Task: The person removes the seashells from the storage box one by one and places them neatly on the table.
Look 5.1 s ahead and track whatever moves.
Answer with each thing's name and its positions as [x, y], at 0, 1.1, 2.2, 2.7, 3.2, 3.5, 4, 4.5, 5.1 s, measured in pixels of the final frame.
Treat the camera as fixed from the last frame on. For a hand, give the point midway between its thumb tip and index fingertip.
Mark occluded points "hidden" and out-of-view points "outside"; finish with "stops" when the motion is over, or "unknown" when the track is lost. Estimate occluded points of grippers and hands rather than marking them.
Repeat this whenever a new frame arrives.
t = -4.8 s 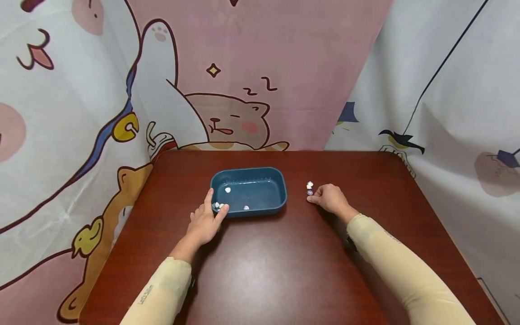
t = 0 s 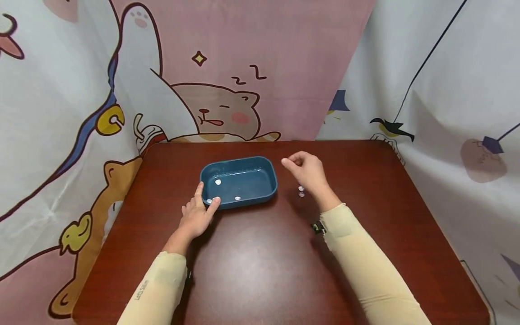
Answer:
small pale seashell: [237, 199] hidden [244, 189] [297, 200] hidden hidden hidden [301, 199] [301, 199]
right hand: [281, 163] [230, 203] [249, 189] [300, 202] [301, 212] [299, 211] [301, 202] [310, 183] [275, 175]

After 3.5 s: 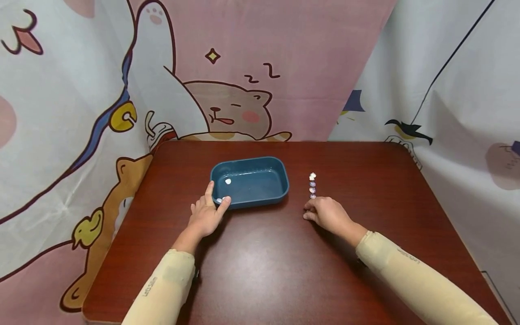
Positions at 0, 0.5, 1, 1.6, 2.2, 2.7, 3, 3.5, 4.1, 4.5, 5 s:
small white oval seashell: [219, 200] [219, 200] [219, 200] [219, 200] [219, 200] [219, 200] [221, 199] [223, 196] [226, 193] [235, 188] [256, 185]
right hand: [311, 214] [312, 204] [322, 185] [287, 176] [239, 178] [224, 192] [224, 196] [226, 200] [229, 199] [239, 188] [261, 185]

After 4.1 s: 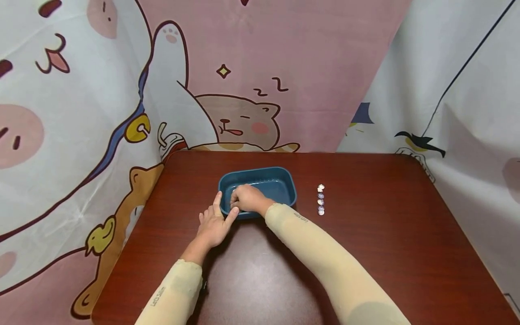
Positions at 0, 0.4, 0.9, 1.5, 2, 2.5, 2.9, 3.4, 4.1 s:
small white oval seashell: [233, 202] [243, 198] [264, 195] [307, 204] [319, 213] [322, 217] stops
right hand: [237, 208] [247, 198] [268, 195] [310, 206] [325, 215] [328, 218] stops

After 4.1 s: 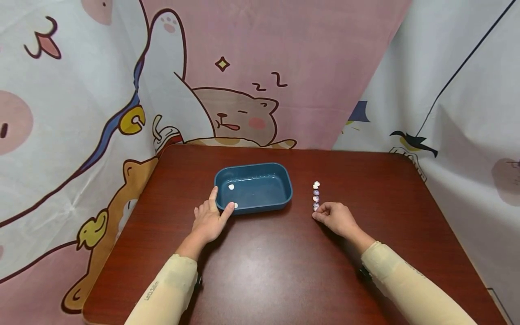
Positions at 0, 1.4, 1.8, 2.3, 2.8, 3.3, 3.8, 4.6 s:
right hand: [322, 216] [293, 197] [283, 195] [260, 195] [258, 179] [258, 174] [258, 178] [253, 181]

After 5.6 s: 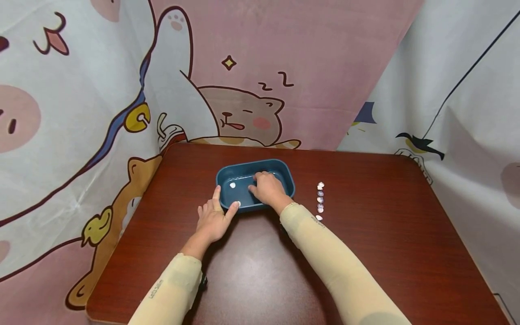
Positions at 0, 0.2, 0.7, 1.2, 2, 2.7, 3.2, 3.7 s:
small white round seashell: [232, 185] [232, 185] [232, 185] [232, 185] [232, 185] [234, 186] [236, 192] [325, 198]
right hand: [257, 182] [257, 183] [256, 185] [267, 179] [239, 188] [241, 197] [243, 200] [328, 203]

